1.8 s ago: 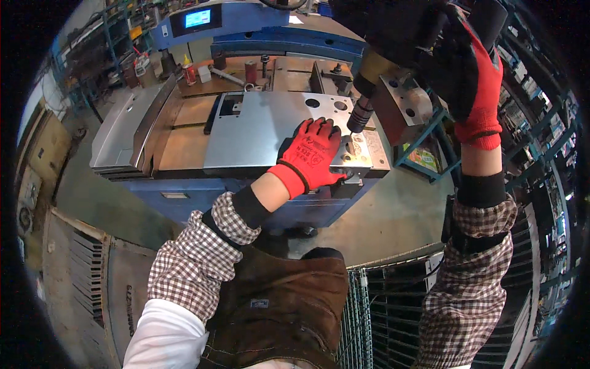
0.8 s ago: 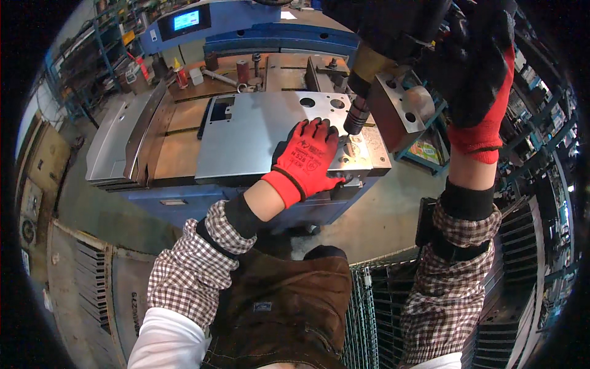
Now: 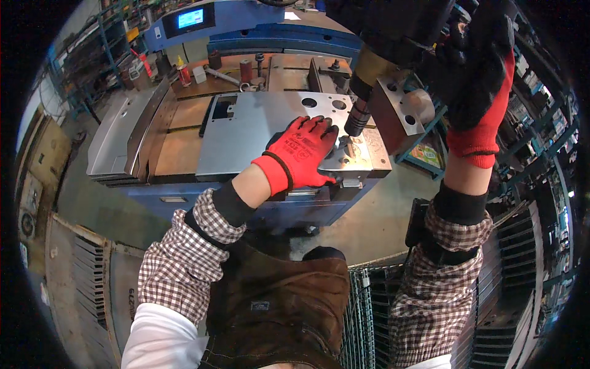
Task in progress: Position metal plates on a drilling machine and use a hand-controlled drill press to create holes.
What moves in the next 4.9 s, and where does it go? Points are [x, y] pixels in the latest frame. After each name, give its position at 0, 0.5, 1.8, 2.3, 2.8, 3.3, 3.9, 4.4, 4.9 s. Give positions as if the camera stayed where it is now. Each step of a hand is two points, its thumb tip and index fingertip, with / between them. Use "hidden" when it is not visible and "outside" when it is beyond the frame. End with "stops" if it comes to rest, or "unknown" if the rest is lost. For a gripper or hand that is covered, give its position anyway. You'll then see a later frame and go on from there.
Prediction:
right hand: [475, 45]/[485, 14] [479, 41]/[471, 11] [373, 157]/[371, 149] [368, 166]/[369, 151] [388, 156]/[388, 143] [505, 75]/[501, 42] [464, 54]/[460, 26] [464, 53]/[466, 23] [472, 43]/[472, 19]

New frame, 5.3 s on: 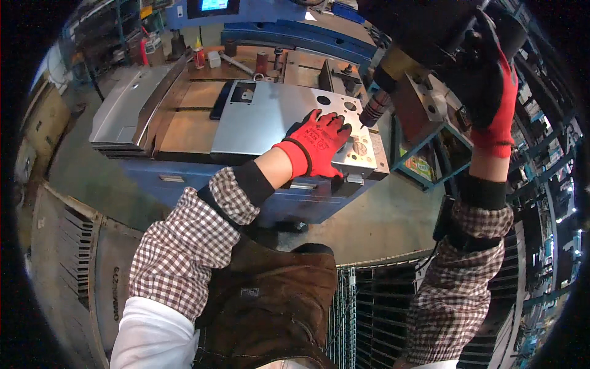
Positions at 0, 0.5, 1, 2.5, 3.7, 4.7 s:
black drill head on swing arm: [407, 51] [416, 60] [420, 77] stops
right hand: [459, 51]/[469, 23] [495, 59]/[489, 39] [493, 94]/[503, 66] [505, 88]/[521, 62] [482, 72]/[520, 38] [473, 137]/[478, 120]

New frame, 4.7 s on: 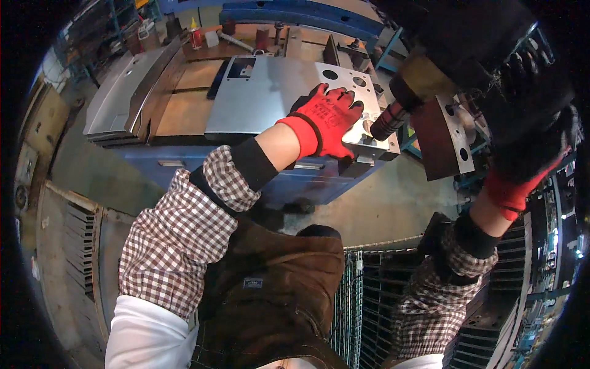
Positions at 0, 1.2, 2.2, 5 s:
black drill head on swing arm: [437, 63] [437, 65] [437, 65] [464, 22]
left hand: [345, 155]/[356, 107] [344, 154]/[355, 104] [342, 154]/[353, 106] [204, 88]/[204, 78]
right hand: [485, 137]/[492, 117] [382, 140]/[377, 130] [383, 138]/[378, 133] [542, 78]/[540, 62]

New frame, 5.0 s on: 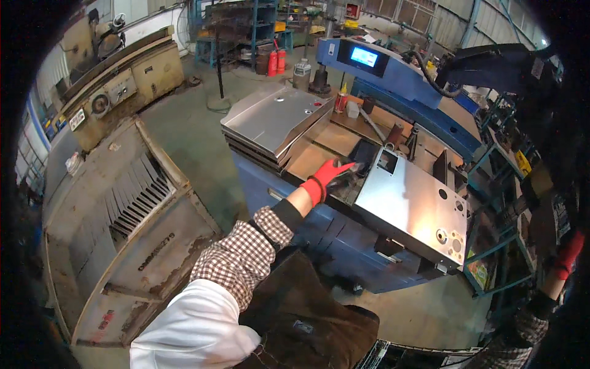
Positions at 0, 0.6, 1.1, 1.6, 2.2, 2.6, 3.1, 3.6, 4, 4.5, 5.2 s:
silver metal plate with holes: [412, 205] [398, 155] [262, 84] [291, 107] stops
black drill head on swing arm: [542, 171] [548, 171] [542, 171] [547, 174] [553, 178] [520, 169] stops
left hand: [357, 168]/[356, 159] [321, 155]/[329, 149] [242, 108]/[245, 107] [266, 122]/[269, 125] [260, 132]/[273, 140] [315, 233]/[318, 246] [365, 289]/[362, 297] [359, 290]/[356, 295] [357, 290]/[356, 293] [374, 325]/[378, 329] [448, 361]/[487, 301]

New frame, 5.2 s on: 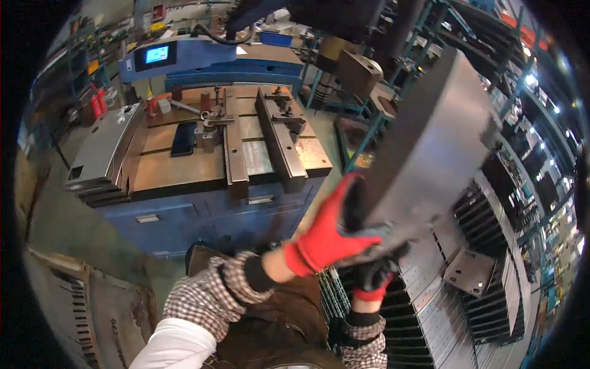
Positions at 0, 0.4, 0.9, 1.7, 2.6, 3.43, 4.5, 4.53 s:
silver metal plate with holes: [429, 152] [299, 231] [260, 234] [268, 179] [256, 182] [254, 186] stops
black drill head on swing arm: [336, 39] [336, 39] [336, 39] [336, 39] [337, 38] [336, 38] [302, 82] [302, 81]
left hand: [373, 240]/[356, 170] [242, 250]/[260, 209] [208, 254]/[226, 217] [227, 192]/[250, 146] [254, 193]/[265, 164] [268, 189]/[270, 161] stops
right hand: [371, 257]/[373, 240] [342, 243]/[349, 231] [286, 167]/[305, 141] [392, 79]/[388, 81] [438, 1]/outside [425, 12]/[412, 3] [349, 71]/[370, 39] [347, 72]/[368, 38]

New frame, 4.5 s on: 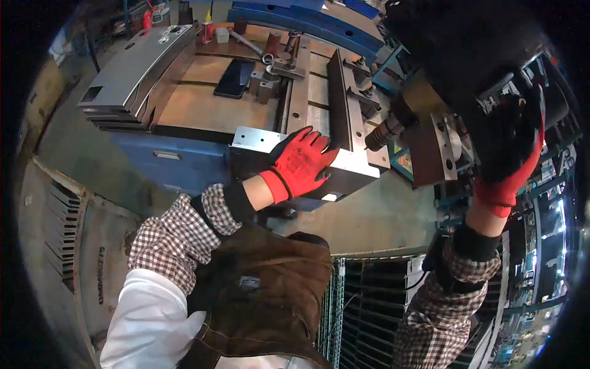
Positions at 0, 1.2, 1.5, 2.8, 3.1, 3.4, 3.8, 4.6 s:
black drill head on swing arm: [433, 83] [419, 92] [413, 93] [410, 99] stops
right hand: [488, 106]/[522, 84] [472, 107]/[500, 83] [460, 113]/[489, 94] [475, 110]/[494, 87] [472, 110]/[493, 87] [475, 111]/[496, 90] [470, 112]/[497, 94] [494, 117]/[504, 102]

